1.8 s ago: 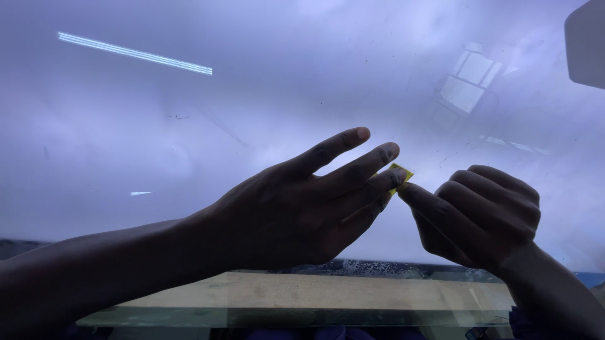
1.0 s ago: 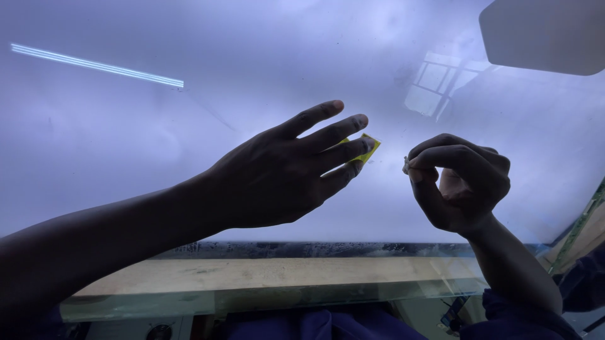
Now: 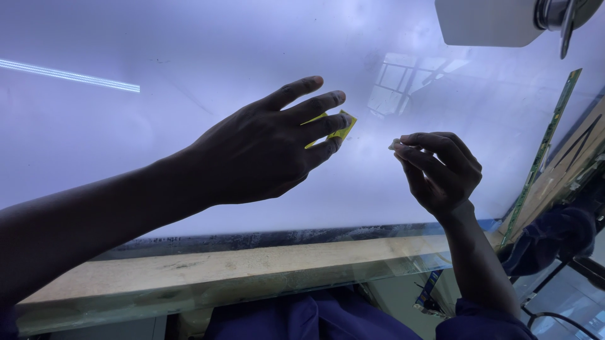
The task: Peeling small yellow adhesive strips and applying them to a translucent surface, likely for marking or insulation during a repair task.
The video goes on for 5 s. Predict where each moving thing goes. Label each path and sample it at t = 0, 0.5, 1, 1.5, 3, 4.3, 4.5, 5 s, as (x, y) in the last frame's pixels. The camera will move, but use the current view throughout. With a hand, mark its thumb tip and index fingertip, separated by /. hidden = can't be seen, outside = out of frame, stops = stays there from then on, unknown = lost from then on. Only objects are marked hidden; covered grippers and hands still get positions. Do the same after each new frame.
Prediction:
small pale wad: (394, 145) (390, 144) (360, 150) (335, 142) (333, 143) (334, 139) (339, 137) (342, 131)
left hand: (321, 149)/(337, 139) (325, 147)/(334, 138) (321, 149)/(329, 136) (314, 144)/(320, 142) (321, 132)/(309, 137) (320, 130)/(303, 144) (323, 130)/(310, 138) (332, 128)/(324, 133)
right hand: (395, 145)/(396, 152) (393, 139)/(395, 145) (363, 147)/(364, 154) (346, 136)/(337, 142) (344, 136)/(337, 143) (341, 136)/(337, 137) (347, 132)/(345, 140) (350, 121)/(347, 136)

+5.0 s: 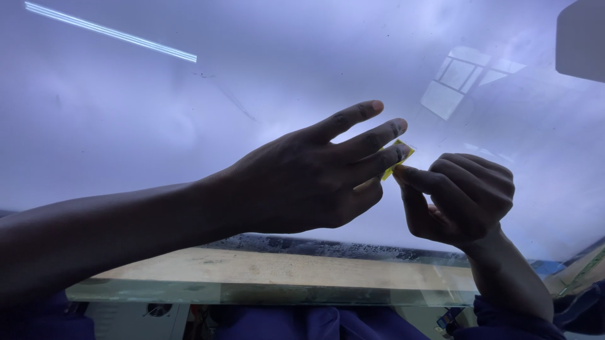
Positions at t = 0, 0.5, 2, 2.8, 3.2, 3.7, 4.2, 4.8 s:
small pale wad: (395, 170) (415, 166) (410, 164) (403, 168) (412, 160) (418, 160) (424, 154) (431, 150)
left hand: (385, 177)/(374, 175) (395, 175)/(385, 175) (397, 172)/(395, 166) (394, 173)/(400, 160) (397, 172)/(393, 167) (395, 174)/(393, 169) (398, 172)/(389, 171) (397, 173)/(380, 179)
right hand: (407, 160)/(401, 176) (425, 158)/(425, 181) (427, 157)/(420, 176) (414, 158)/(418, 175) (425, 152)/(426, 174) (429, 153)/(430, 175) (437, 147)/(438, 173) (442, 145)/(444, 171)

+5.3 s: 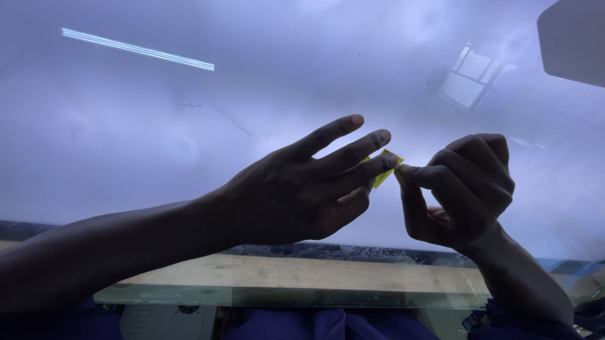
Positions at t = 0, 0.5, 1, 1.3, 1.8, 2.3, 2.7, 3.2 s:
small pale wad: (397, 167) (376, 182) (382, 184) (382, 185) (376, 185) (369, 187) (381, 182) (385, 176)
left hand: (371, 186)/(368, 181) (367, 185)/(369, 177) (367, 184)/(370, 174) (366, 184)/(377, 167) (365, 181)/(371, 172) (366, 185)/(364, 180) (364, 183)/(374, 169) (365, 184)/(368, 177)
right hand: (410, 158)/(416, 185) (383, 172)/(389, 190) (390, 175)/(403, 201) (391, 178)/(399, 202) (385, 174)/(396, 200) (376, 176)/(385, 194) (392, 173)/(399, 196) (395, 164)/(398, 185)

